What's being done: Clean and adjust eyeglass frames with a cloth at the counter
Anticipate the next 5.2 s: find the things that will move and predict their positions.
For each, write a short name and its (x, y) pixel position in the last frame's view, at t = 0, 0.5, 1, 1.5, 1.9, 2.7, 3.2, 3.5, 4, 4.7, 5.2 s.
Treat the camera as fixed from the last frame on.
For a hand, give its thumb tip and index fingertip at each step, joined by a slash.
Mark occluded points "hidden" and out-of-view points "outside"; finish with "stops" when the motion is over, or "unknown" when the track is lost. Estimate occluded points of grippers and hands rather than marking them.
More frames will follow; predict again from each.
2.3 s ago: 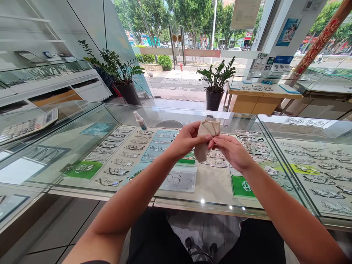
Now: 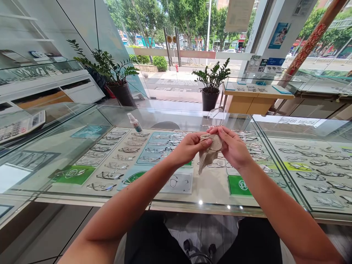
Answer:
left hand: (214, 141)/(216, 145) (217, 148)/(220, 140) (217, 147)/(218, 141) (215, 141)/(213, 143) (212, 137)/(210, 145) (217, 147)/(215, 141) (217, 150)/(216, 141) (217, 142)/(212, 139) (211, 135)/(212, 143) (217, 148)/(217, 141) (217, 139)/(214, 138)
right hand: (218, 128)/(212, 133) (219, 127)/(213, 134) (218, 127)/(212, 131) (217, 129)/(213, 132) (215, 132)/(215, 134) (214, 132)/(211, 134) (216, 129)/(213, 132) (214, 131)/(211, 132) (212, 133)/(209, 132) (216, 129)/(212, 131) (214, 132)/(208, 133)

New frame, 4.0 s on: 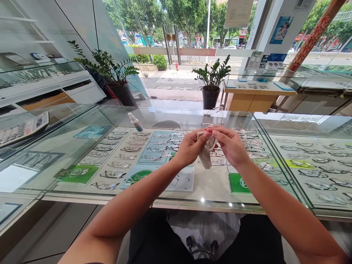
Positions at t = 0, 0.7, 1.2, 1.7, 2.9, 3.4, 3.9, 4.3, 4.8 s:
beige cleaning cloth: (206, 150) (207, 146) (204, 151) (207, 151) hidden (197, 144) (156, 137) (148, 142) (148, 142)
thin metal-frame eyeglasses: (212, 134) (214, 135) (212, 134) (213, 134) (218, 126) (236, 115) (229, 118) (219, 126) (214, 133)
left hand: (211, 133)/(213, 141) (217, 146)/(218, 139) (217, 138)/(215, 136) (212, 132)/(214, 142) (217, 138)/(227, 132) (194, 119)/(196, 133) (165, 118)/(154, 126) (199, 127)/(192, 105) (215, 146)/(210, 120)
right hand: (213, 132)/(209, 131) (216, 127)/(213, 130) (214, 131)/(208, 131) (214, 129)/(212, 130) (214, 131)/(211, 130) (232, 117)/(229, 119) (231, 121)/(229, 125) (226, 132)/(226, 139) (222, 141)/(224, 150)

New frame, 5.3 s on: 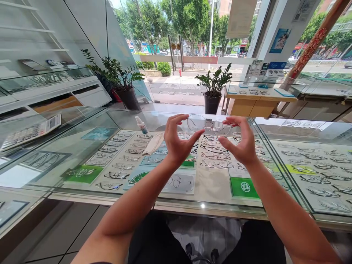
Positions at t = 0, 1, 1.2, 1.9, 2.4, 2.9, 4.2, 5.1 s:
right hand: (219, 138)/(225, 120) (219, 132)/(226, 121) (221, 131)/(227, 119) (221, 130)/(227, 118) stops

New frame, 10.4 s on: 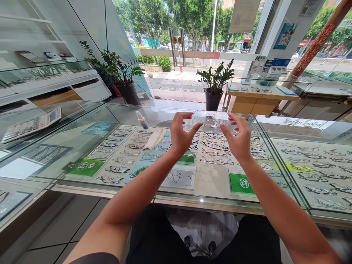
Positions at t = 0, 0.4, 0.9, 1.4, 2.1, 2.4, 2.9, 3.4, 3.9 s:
thin metal-frame eyeglasses: (211, 119) (209, 119) (209, 120) (210, 119) (211, 118) (215, 91) (225, 52) (222, 59) (222, 62)
left hand: (203, 123)/(193, 115) (204, 124)/(193, 114) (204, 124)/(193, 114) (204, 123)/(194, 114) (204, 123)/(195, 113) (207, 101)/(190, 84) (213, 71)/(187, 44) (211, 77)/(188, 54) (210, 78)/(189, 57)
right hand: (220, 125)/(226, 115) (221, 125)/(226, 115) (221, 126)/(225, 115) (221, 125)/(227, 114) (222, 125)/(229, 113) (229, 101)/(240, 81) (244, 71)/(263, 39) (239, 78)/(252, 50) (239, 79)/(249, 55)

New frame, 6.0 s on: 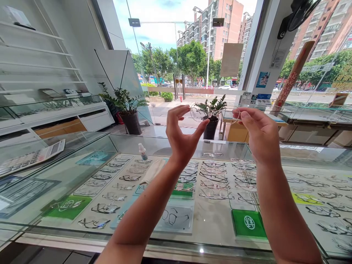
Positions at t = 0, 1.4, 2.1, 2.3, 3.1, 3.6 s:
thin metal-frame eyeglasses: (213, 114) (216, 118) (216, 123) (215, 124) (216, 127) (216, 132)
left hand: (206, 122)/(190, 109) (212, 124)/(195, 113) (218, 131)/(210, 115) (216, 132)/(209, 113) (223, 129)/(220, 136) (214, 134)/(213, 138)
right hand: (241, 113)/(236, 111) (241, 115)/(233, 112) (225, 126)/(223, 127) (223, 127)/(222, 129) (219, 127)/(216, 129) (218, 133)/(217, 135)

